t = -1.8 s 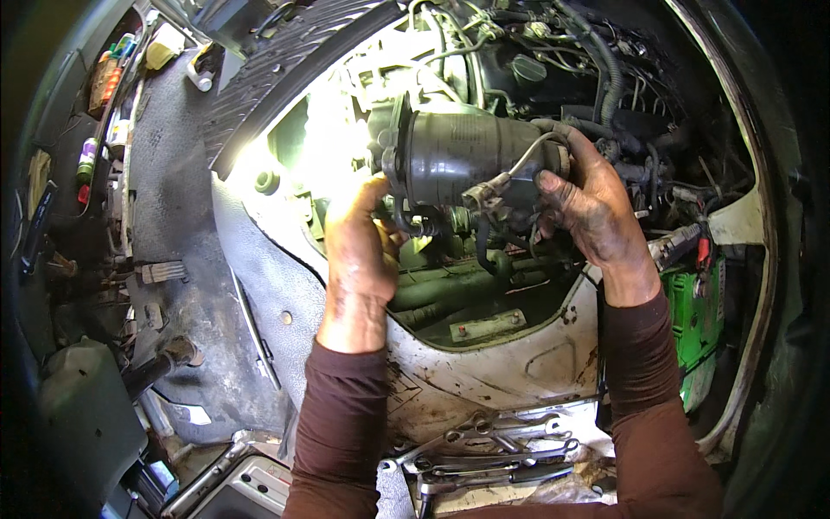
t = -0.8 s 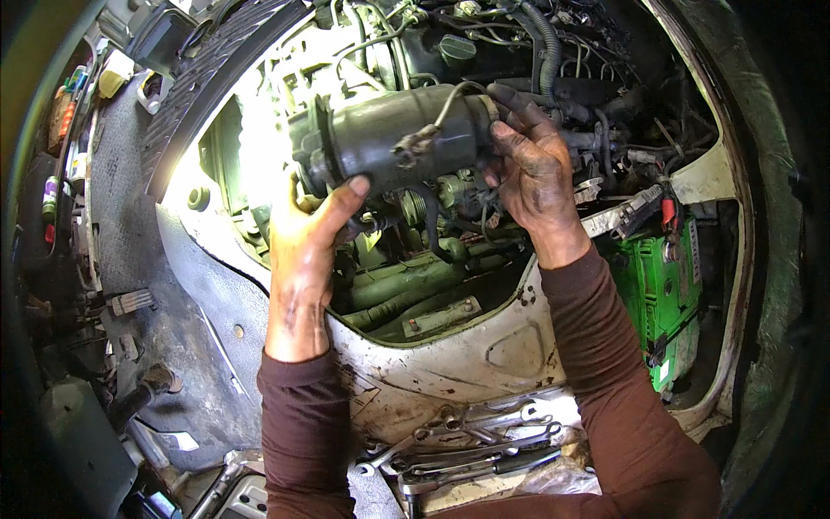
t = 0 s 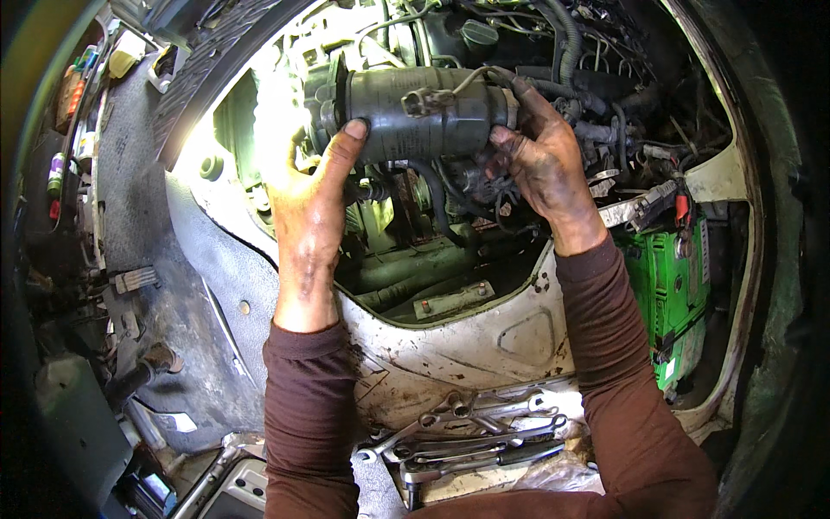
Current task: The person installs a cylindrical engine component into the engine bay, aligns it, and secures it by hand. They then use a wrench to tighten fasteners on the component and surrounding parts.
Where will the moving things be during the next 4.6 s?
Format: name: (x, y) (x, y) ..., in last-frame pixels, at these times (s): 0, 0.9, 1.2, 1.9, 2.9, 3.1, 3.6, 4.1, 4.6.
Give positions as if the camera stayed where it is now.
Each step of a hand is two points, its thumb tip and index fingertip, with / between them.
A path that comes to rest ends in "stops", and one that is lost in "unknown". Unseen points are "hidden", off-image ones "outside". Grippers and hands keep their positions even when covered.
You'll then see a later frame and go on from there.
black cylindrical fuel filter assembly: (409, 114) (406, 125) (404, 156) (421, 201) (384, 244) (388, 260) (380, 248) (399, 255) (397, 251)
left hand: (360, 121)/(313, 108) (370, 134)/(319, 106) (357, 139)/(327, 111) (413, 242)/(404, 134) (382, 211)/(386, 141) (404, 188)/(391, 140) (361, 99)/(403, 124) (268, 106)/(326, 80) (285, 142)/(283, 103)
right hand: (499, 120)/(492, 77) (510, 124)/(497, 105) (518, 142)/(475, 124) (450, 250)/(446, 206) (390, 223)/(374, 236) (369, 231)/(363, 243) (379, 275)/(401, 192) (416, 243)/(390, 207) (422, 224)/(397, 207)

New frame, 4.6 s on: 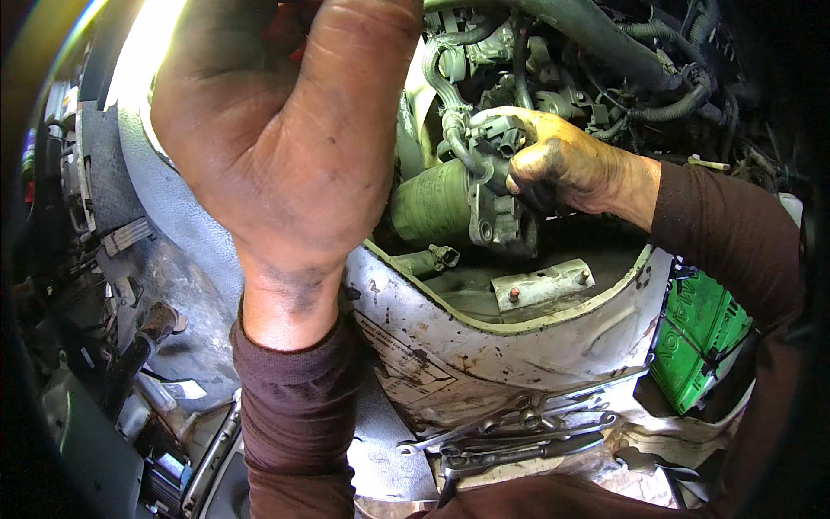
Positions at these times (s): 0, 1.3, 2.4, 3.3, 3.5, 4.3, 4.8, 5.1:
black cylindrical fuel filter assembly: (469, 205) (457, 225) (442, 229) (443, 225) (438, 226) (436, 212) stops
left hand: (329, 6)/outside (424, 24)/outside (426, 19)/outside (439, 26)/outside (448, 50)/(416, 22) (512, 117)/(497, 68) (610, 220)/(588, 209) (523, 104)/(477, 63)
right hand: (512, 175)/(470, 144) (483, 173)/(471, 179) (443, 198)/(431, 163) (459, 213)/(417, 162) (455, 212)/(445, 150) (657, 163)/(657, 146) (646, 149)/(648, 132) (651, 149)/(651, 141)

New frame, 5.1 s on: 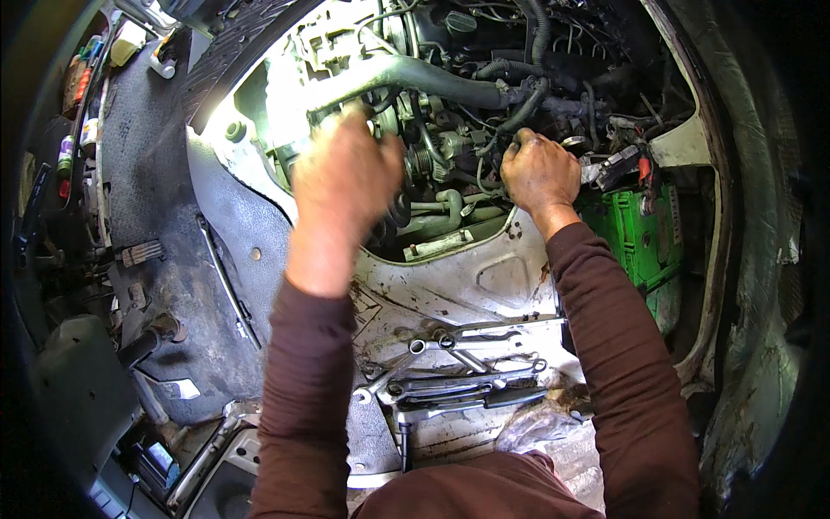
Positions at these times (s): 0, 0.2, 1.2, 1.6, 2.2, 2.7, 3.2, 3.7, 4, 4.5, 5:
left hand: (394, 139)/(372, 123) (381, 116)/(380, 90) (372, 90)/(371, 72) (372, 83)/(367, 63) (373, 79)/(367, 62) (371, 79)/(367, 60) (382, 74)/(376, 55) (374, 77)/(366, 57) (372, 78)/(363, 60) (373, 82)/(362, 65) (373, 73)/(363, 52)
right hand: (515, 149)/(521, 145) (513, 147)/(518, 142) (412, 174)/(411, 160) (412, 177)/(407, 163) (410, 177)/(405, 167) (407, 188)/(404, 180) (410, 187)/(408, 178) (412, 195)/(409, 186) (415, 194)/(414, 185) (409, 197)/(407, 186) (412, 191)/(412, 184)

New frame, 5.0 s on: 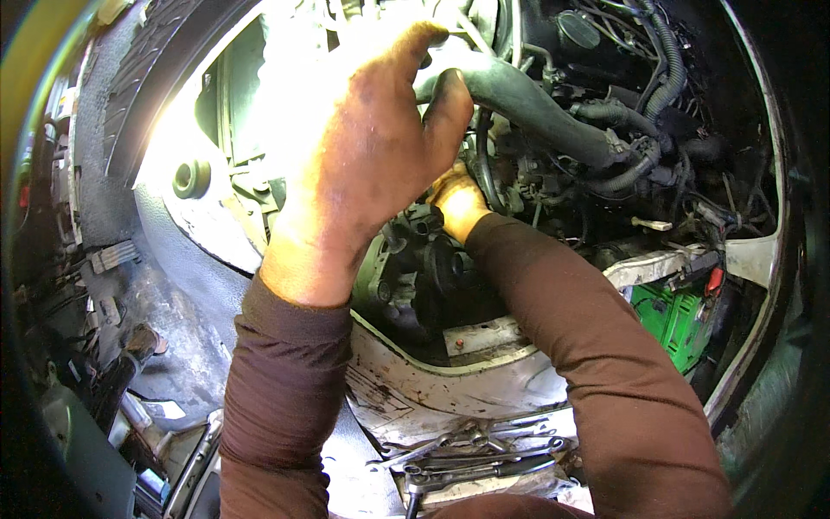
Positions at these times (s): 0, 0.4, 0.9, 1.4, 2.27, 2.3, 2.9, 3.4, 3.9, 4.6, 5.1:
left hand: (454, 76)/(442, 37) (442, 81)/(431, 40) (450, 90)/(434, 45) (451, 95)/(436, 68) (447, 200)/(440, 161) (445, 201)/(440, 163) (437, 187)/(414, 155) (436, 188)/(424, 164) (482, 119)/(483, 105) (530, 150)/(532, 115) (532, 284)/(529, 257)
right hand: (440, 206)/(439, 195) (429, 199)/(430, 189) (439, 211)/(435, 195) (434, 204)/(430, 190) (554, 240)/(549, 226) (536, 238)/(533, 224) (494, 201)/(489, 180) (522, 185)/(523, 165) (395, 216)/(376, 205) (380, 221)/(367, 200) (444, 173)/(427, 163)

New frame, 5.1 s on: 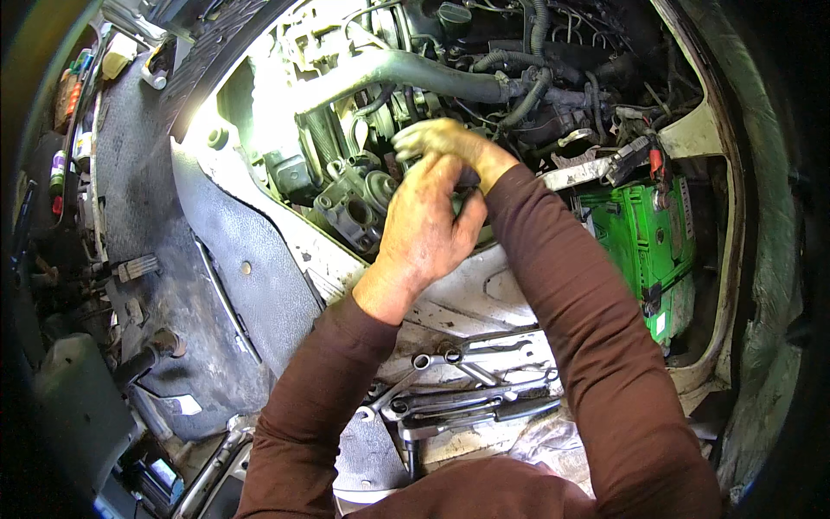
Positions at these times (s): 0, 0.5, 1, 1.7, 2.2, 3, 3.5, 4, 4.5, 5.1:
left hand: (472, 198)/(463, 177) (433, 186)/(437, 184) (417, 171)/(419, 173) (463, 156)/(443, 154) (427, 143)/(409, 153) (413, 156)/(421, 167) (430, 163)/(432, 172) stops
right hand: (402, 146)/(390, 144) (462, 162)/(460, 158) (463, 173)/(457, 165) (491, 157)/(498, 149) (461, 207)/(460, 196) (459, 165)/(466, 171) (461, 166)/(468, 170) (464, 173)/(468, 166) (462, 172)/(466, 167) (458, 164)/(463, 163)

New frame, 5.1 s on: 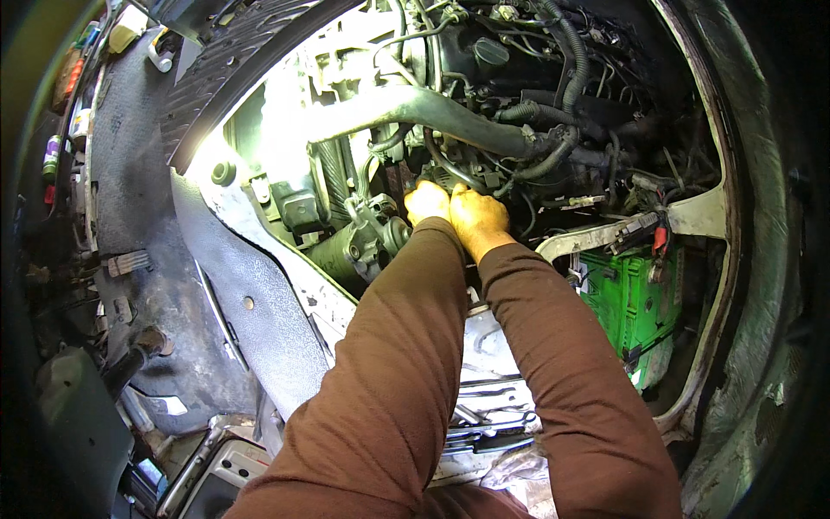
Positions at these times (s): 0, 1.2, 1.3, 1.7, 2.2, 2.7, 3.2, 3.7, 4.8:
left hand: (435, 185)/(428, 193) (432, 180)/(431, 190) (430, 183)/(429, 192) (428, 180)/(427, 187) (436, 183)/(433, 191) (430, 177)/(438, 188) (430, 175)/(436, 182) (437, 183)/(438, 187) (420, 176)/(422, 188)
right hand: (461, 201)/(465, 198) (471, 221)/(469, 204) (467, 226)/(460, 210) (461, 208)/(476, 209) (469, 187)/(470, 190) (483, 184)/(483, 187) (480, 187)/(486, 189) (485, 185)/(489, 190) (462, 177)/(456, 185)

